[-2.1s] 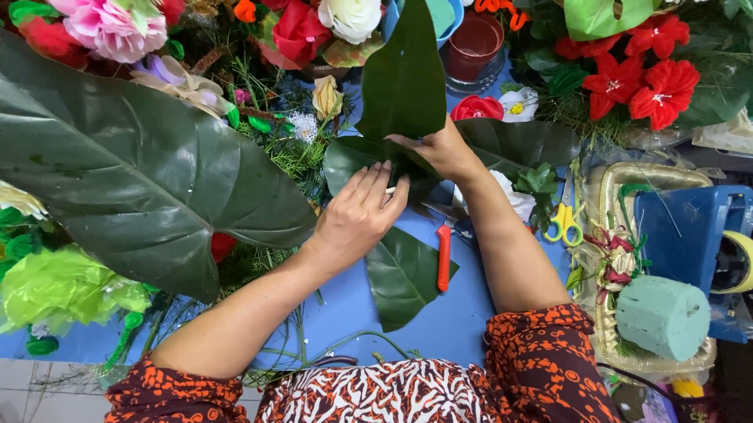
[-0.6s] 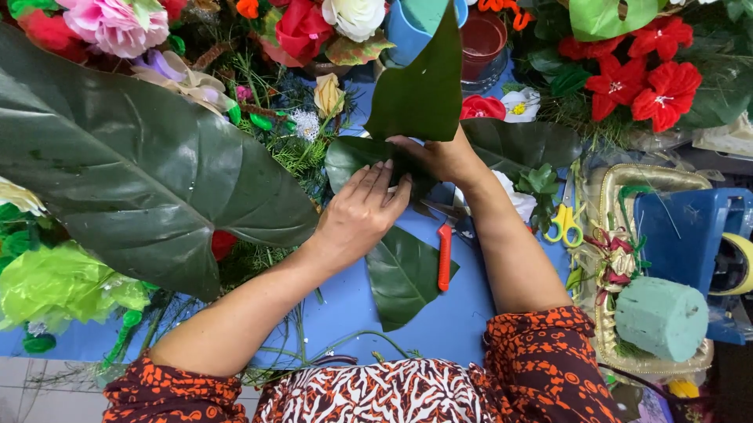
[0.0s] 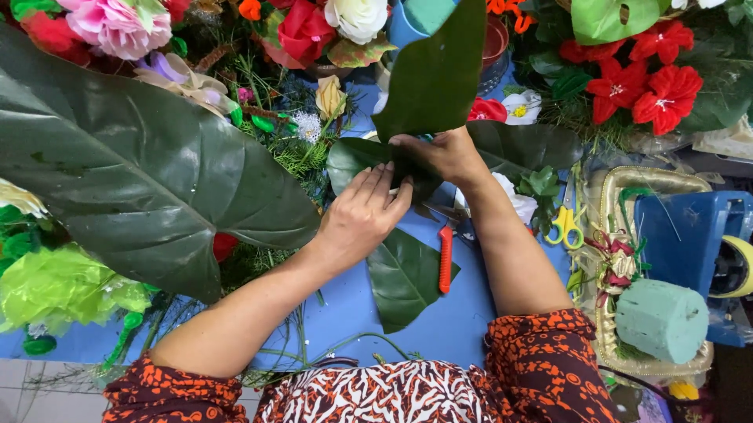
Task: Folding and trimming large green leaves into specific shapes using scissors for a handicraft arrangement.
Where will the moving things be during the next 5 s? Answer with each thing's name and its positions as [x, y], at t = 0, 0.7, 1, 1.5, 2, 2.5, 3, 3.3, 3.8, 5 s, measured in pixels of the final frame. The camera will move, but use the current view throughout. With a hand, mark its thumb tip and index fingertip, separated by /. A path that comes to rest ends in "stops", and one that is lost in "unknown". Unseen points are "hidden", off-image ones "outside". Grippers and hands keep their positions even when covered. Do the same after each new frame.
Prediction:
tall pointed dark green leaf: [433, 80] [428, 91] [419, 93] [413, 91] [418, 91] [413, 94] [411, 89] [406, 87] [404, 87] [403, 95]
left hand: [392, 192]/[409, 180] [391, 191]/[408, 173] [381, 184]/[339, 125] [378, 139]/[331, 79] [373, 137]/[310, 66] [341, 139]/[312, 66] [318, 130]/[316, 66] [323, 138]/[313, 66] [348, 142]/[324, 73] [383, 131]/[385, 118]
right hand: [396, 141]/[395, 124] [395, 143]/[392, 130] [392, 143]/[391, 130] [394, 147]/[394, 133] [393, 148]/[393, 129] [391, 150]/[390, 128] [389, 149]/[387, 130] [391, 150]/[388, 137] [406, 140]/[407, 112] [480, 138]/[443, 66]

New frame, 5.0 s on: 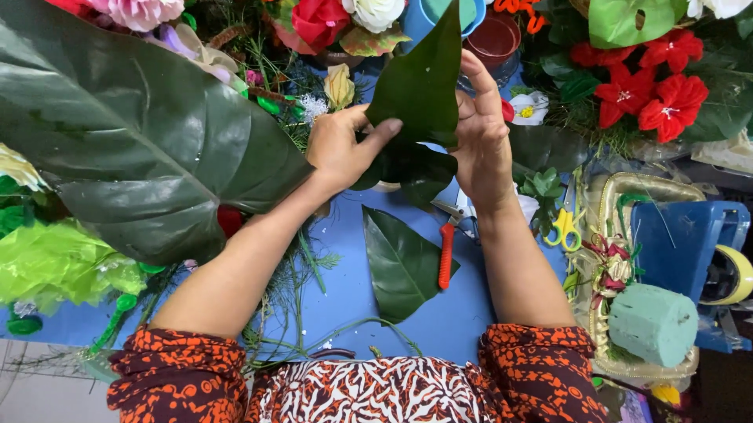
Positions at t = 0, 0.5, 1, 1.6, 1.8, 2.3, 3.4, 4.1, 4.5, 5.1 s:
tall pointed dark green leaf: [420, 85] [419, 81] [419, 82] [421, 83] [419, 83] [420, 80] [408, 77] [408, 75] [408, 75] [397, 83]
left hand: [396, 121]/[397, 109] [395, 138]/[390, 132] [393, 138]/[365, 140] [392, 140]/[377, 132] [392, 139]/[376, 131] [403, 137]/[380, 133] [397, 137]/[368, 137] [395, 137]/[367, 135] [393, 137]/[367, 140] [392, 137]/[364, 134]
right hand: [500, 130]/[462, 57] [513, 122]/[462, 57] [558, 122]/[497, 46] [556, 125]/[488, 49] [553, 127]/[485, 52] [548, 125]/[480, 53] [548, 123]/[482, 53] [552, 120]/[486, 52] [584, 118]/[503, 44] [585, 117]/[499, 45]

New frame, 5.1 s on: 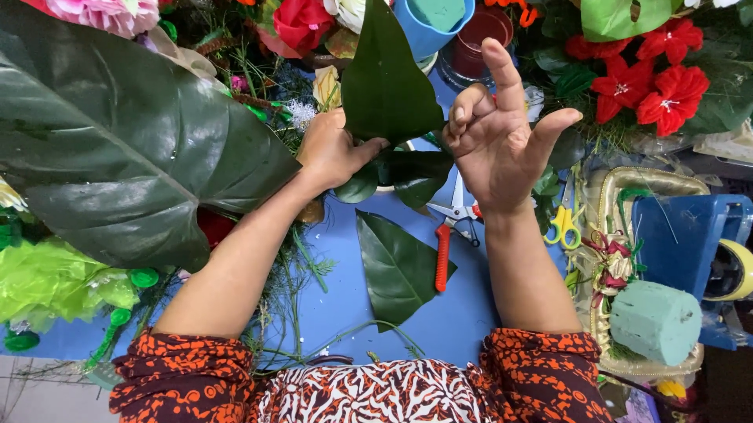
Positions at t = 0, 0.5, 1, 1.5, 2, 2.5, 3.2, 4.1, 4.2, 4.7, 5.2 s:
tall pointed dark green leaf: [386, 85] [391, 82] [403, 80] [401, 81] [398, 78] [399, 80] [401, 77] [410, 80] [410, 84] [410, 86] [428, 93]
left hand: [383, 140]/[354, 138] [383, 141]/[354, 139] [385, 141]/[362, 143] [385, 140]/[364, 138] [384, 134]/[363, 141] [385, 140]/[357, 146] [383, 138]/[364, 140] [383, 155]/[376, 146] [383, 157]/[370, 151] [394, 152]/[395, 142] [377, 163]/[372, 148]
right hand: [576, 119]/[486, 45] [566, 120]/[479, 49] [560, 119]/[476, 51] [557, 118]/[472, 52] [553, 120]/[473, 54] [548, 119]/[470, 57] stops

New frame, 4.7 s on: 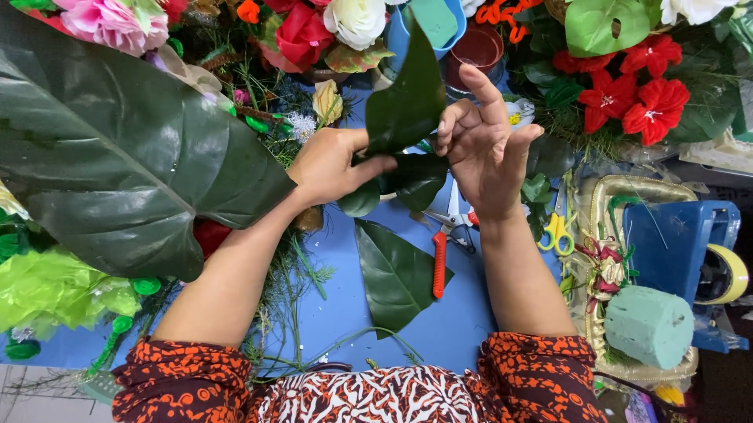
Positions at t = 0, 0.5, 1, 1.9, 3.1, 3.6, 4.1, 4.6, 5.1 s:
tall pointed dark green leaf: [406, 99] [424, 105] [410, 90] [404, 82] [401, 91] stops
left hand: [391, 161]/[393, 152] [375, 172]/[370, 157] [389, 158]/[393, 145] [389, 146]/[388, 135] [368, 149]/[352, 99] [354, 250]/[392, 185] [620, 418]/outside [373, 170]/[341, 108] [391, 200]/[402, 186]
right hand: [538, 132]/[462, 72] [537, 132]/[462, 74] [538, 136]/[461, 75] [532, 143]/[454, 83] [580, 226]/[465, 145] unknown

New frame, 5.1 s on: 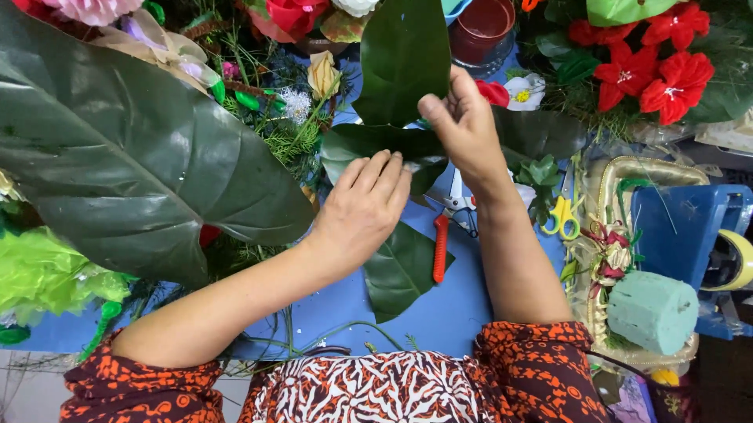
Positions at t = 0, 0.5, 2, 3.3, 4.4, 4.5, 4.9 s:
tall pointed dark green leaf: [404, 62] [403, 54] [397, 36] stops
small white pot with folded leaves: [384, 155] [385, 150] [406, 103] stops
triangular cut green leaf piece: [398, 268] [398, 268] [398, 268] [390, 134] [367, 136] stops
red-handled pruning shears: [453, 208] [453, 208] [453, 208] [453, 208] [448, 232] [449, 232] [449, 217]
left hand: [394, 183]/[405, 168] [381, 163]/[386, 173] [374, 189]/[368, 194] [388, 136]/[392, 131] [361, 144]/[357, 144] [361, 144]/[354, 143] [367, 148]/[362, 143]
right hand: [423, 99]/[425, 65] [463, 83]/[421, 73] [478, 123]/[467, 117] [461, 162]/[467, 139] [417, 276]/[459, 201] [430, 260]/[462, 202] [439, 237]/[456, 200]

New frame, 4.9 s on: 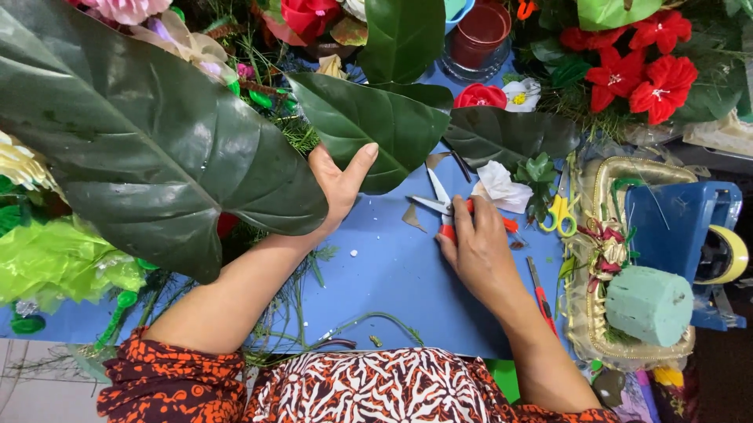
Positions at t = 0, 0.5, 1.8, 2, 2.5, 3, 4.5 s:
triangular cut green leaf piece: [374, 129] [372, 127] [421, 206] [402, 139] [400, 119] [405, 121] [397, 116]
red-handled pruning shears: [451, 211] [451, 191] [457, 195] [458, 196] [444, 208] [441, 207] [438, 207]
left hand: [374, 143]/[369, 139] [368, 138]/[363, 130] [432, 203]/[434, 191] [398, 141]/[399, 138] [394, 124]/[393, 121] [402, 138]/[402, 120] [395, 129]/[390, 118]
right hand: [440, 232]/[457, 197] [445, 214]/[465, 179] [431, 211]/[421, 205] [435, 213]/[421, 214] [424, 231]/[418, 216] [423, 233]/[417, 216] [418, 233]/[414, 221]

